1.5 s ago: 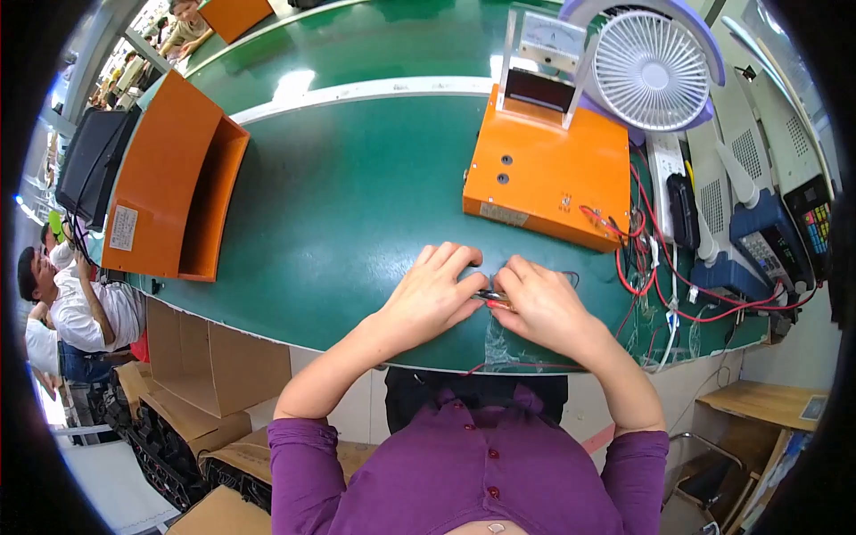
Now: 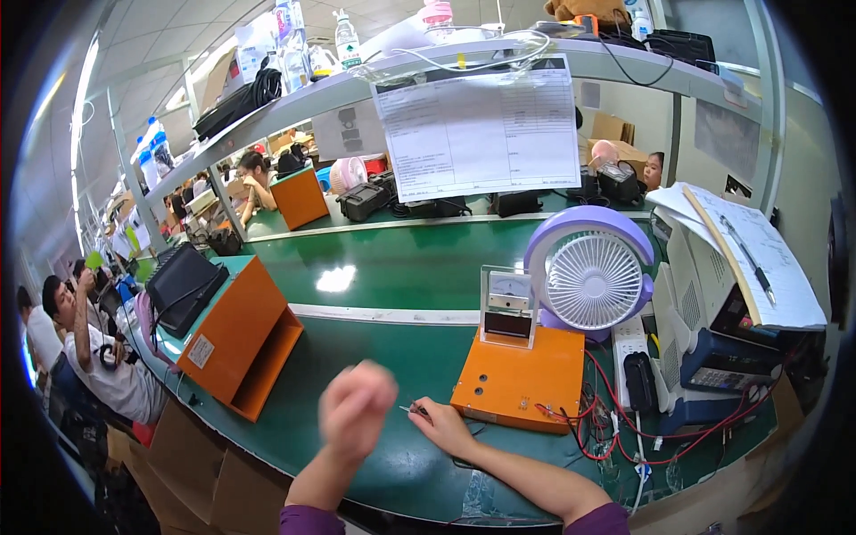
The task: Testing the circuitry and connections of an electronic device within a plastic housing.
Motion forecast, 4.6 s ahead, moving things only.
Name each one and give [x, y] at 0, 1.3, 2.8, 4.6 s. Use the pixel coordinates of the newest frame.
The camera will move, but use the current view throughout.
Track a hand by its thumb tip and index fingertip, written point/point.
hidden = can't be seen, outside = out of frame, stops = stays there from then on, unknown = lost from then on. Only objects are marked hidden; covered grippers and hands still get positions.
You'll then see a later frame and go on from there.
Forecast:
left hand: [363, 393]/[371, 395] [433, 385]/[442, 386] [433, 384]/[442, 386] unknown

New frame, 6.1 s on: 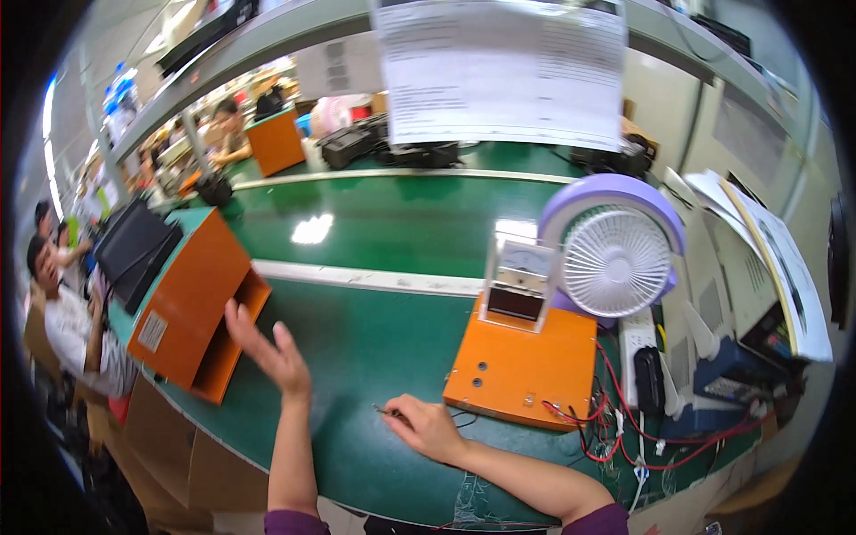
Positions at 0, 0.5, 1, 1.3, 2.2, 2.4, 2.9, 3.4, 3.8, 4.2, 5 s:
pair of alligator test clips: [392, 413] [372, 410] [378, 412] [406, 410] [408, 412] [406, 414] [407, 416] [400, 421] [401, 416] [399, 415] [399, 424]
left hand: [277, 324]/[243, 303] [233, 308]/[253, 299] [338, 345]/[346, 340] [292, 317]/[259, 299] [365, 343]/[355, 320] [355, 328]/[341, 302] [351, 326]/[337, 301] [365, 339]/[357, 317] [350, 337]/[343, 317] [80, 325]/[61, 319] [76, 357]/[64, 360]
right hand: [388, 416]/[391, 408] [376, 418]/[383, 409] [380, 419]/[381, 409] [399, 414]/[401, 408] [401, 413]/[403, 408] [398, 416]/[401, 409] [396, 418]/[400, 413] [395, 424]/[399, 417] [396, 420]/[398, 413] [393, 419]/[397, 411] [399, 429]/[402, 423]

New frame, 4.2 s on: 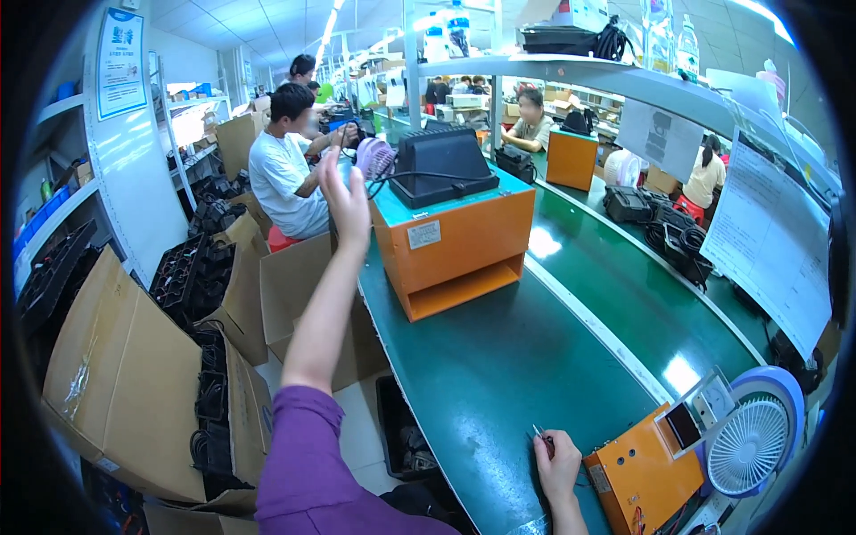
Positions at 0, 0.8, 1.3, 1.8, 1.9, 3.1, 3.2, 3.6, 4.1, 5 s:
pair of alligator test clips: [544, 440] [534, 446] [535, 447] [538, 450] [539, 450] [543, 453] [543, 453] [544, 453] [548, 457] [549, 458]
gray plastic battery box with attached cables: [349, 136] [349, 136] [349, 136] [349, 136] [349, 136] [349, 136] [349, 136] [349, 136] [281, 189] [287, 228]
left hand: [354, 169]/[334, 149] [300, 180]/[282, 172] [277, 194]/[259, 194] [274, 205]/[264, 212] [274, 206]/[267, 214] [255, 204]/[226, 179] [251, 202]/[222, 176] [257, 209]/[242, 167] [271, 211]/[266, 167] [304, 206]/[290, 208]
right hand: [538, 439]/[545, 436] [531, 449]/[538, 447] [530, 451]/[540, 446] [537, 452]/[542, 447] [537, 452]/[542, 447] [541, 454]/[545, 446] [541, 453]/[545, 446] [543, 455]/[549, 452] stops

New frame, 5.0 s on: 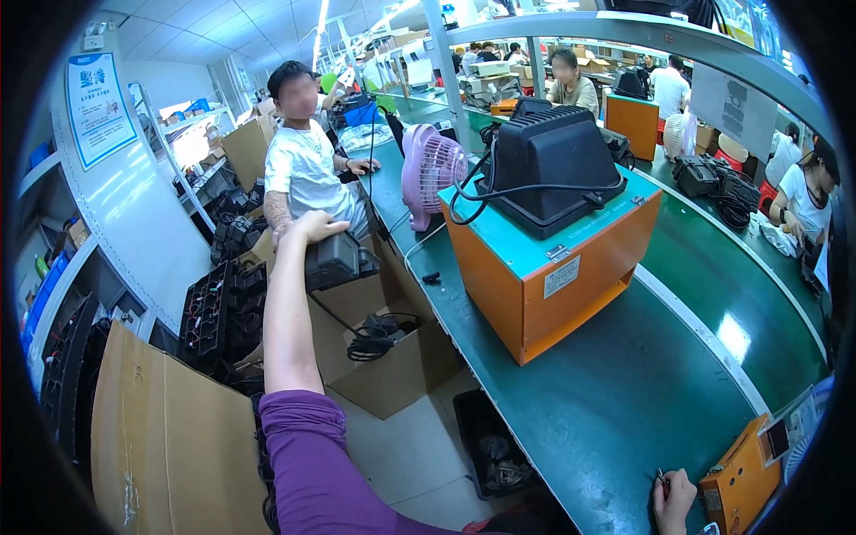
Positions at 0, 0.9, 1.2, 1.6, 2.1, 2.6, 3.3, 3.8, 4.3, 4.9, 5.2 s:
pair of alligator test clips: [663, 481] [663, 462] [664, 469] [651, 479] [705, 493] hidden hidden outside outside [693, 525] outside
gray plastic battery box with attached cables: [334, 258] outside outside [735, 104] [669, 453] [629, 484] [653, 432] [652, 435] [661, 460] [672, 455] [672, 455]
right hand: [661, 482]/[665, 475] [659, 468]/[664, 464] [657, 475]/[663, 472] [648, 483]/[654, 477] [698, 496]/[695, 495] [658, 522]/[659, 520] [653, 496]/[657, 489] outside outside [696, 523]/[682, 524] outside

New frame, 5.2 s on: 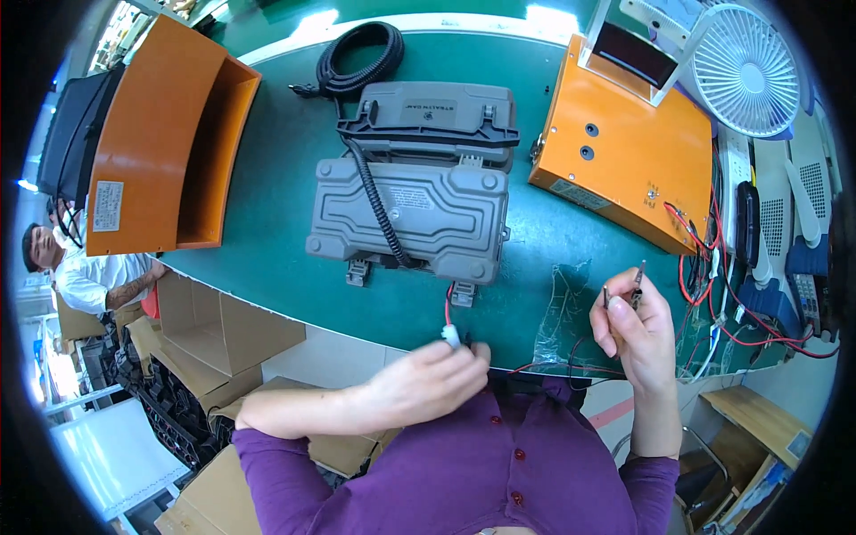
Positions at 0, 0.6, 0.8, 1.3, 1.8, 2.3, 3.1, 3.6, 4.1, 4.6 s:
pair of alligator test clips: [626, 296] [615, 382] [589, 437] [558, 433] [547, 423] [553, 440] [528, 449] [553, 429] [519, 365] [497, 347]
left hand: [455, 374]/[465, 358] [523, 451]/[540, 416] [528, 428]/[550, 401] [503, 387]/[523, 366] [497, 376]/[513, 356] [495, 409]/[516, 380] [498, 429]/[509, 408] [433, 375]/[444, 351] [450, 354]/[459, 344] [467, 342]/[478, 316]
right hand: [611, 298]/[603, 297] [588, 371]/[604, 359] [568, 414]/[586, 401] [543, 417]/[556, 404] [543, 408]/[553, 397] [560, 418]/[563, 408] [557, 435]/[551, 426] [560, 425]/[555, 411] [511, 373]/[517, 358] [499, 357]/[505, 337]

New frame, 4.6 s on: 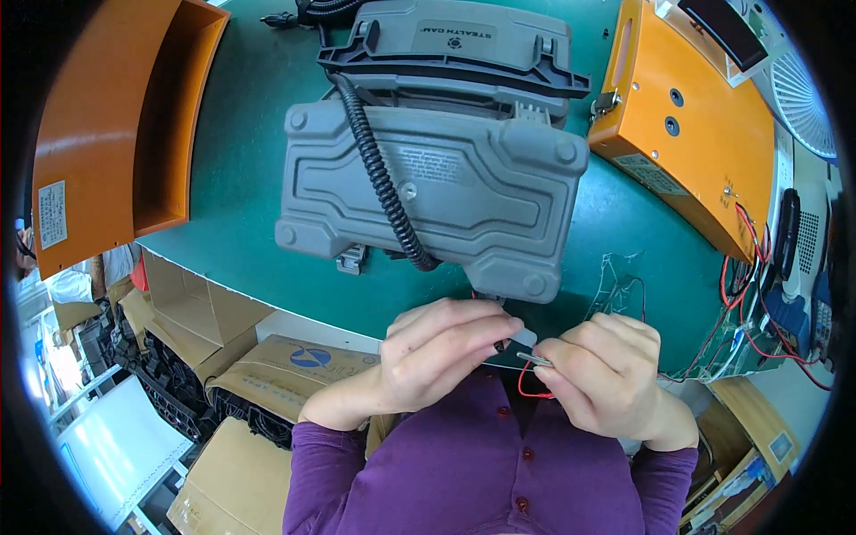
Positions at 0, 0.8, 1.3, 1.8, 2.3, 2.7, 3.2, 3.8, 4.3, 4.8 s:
pair of alligator test clips: [535, 360] [529, 354] [533, 348] [536, 343] [549, 339] [547, 336] [604, 380] stops
gray plastic battery box with attached cables: [435, 158] [435, 158] [435, 158] [435, 158] [435, 158] [435, 158] [435, 158] [426, 169] [453, 150] [469, 157]
black barrel plug with thin lead: hidden hidden hidden hidden hidden hidden hidden [322, 330] [387, 273] [417, 271]
left hand: [493, 344]/[512, 319] [504, 339]/[519, 313] [497, 340]/[521, 311] [491, 342]/[526, 307] [499, 344]/[536, 309] [506, 342]/[545, 313] [505, 359]/[498, 344] [368, 367]/[353, 355] [401, 280]/[365, 261] [416, 284]/[389, 278]
right hand: [533, 367]/[545, 347] [538, 361]/[559, 354] [543, 358]/[567, 358] [550, 355]/[580, 369] [565, 356]/[591, 371] [558, 349]/[580, 361] [520, 294]/[502, 166] [483, 311]/[474, 247] [469, 305]/[451, 272] [507, 297]/[461, 297]

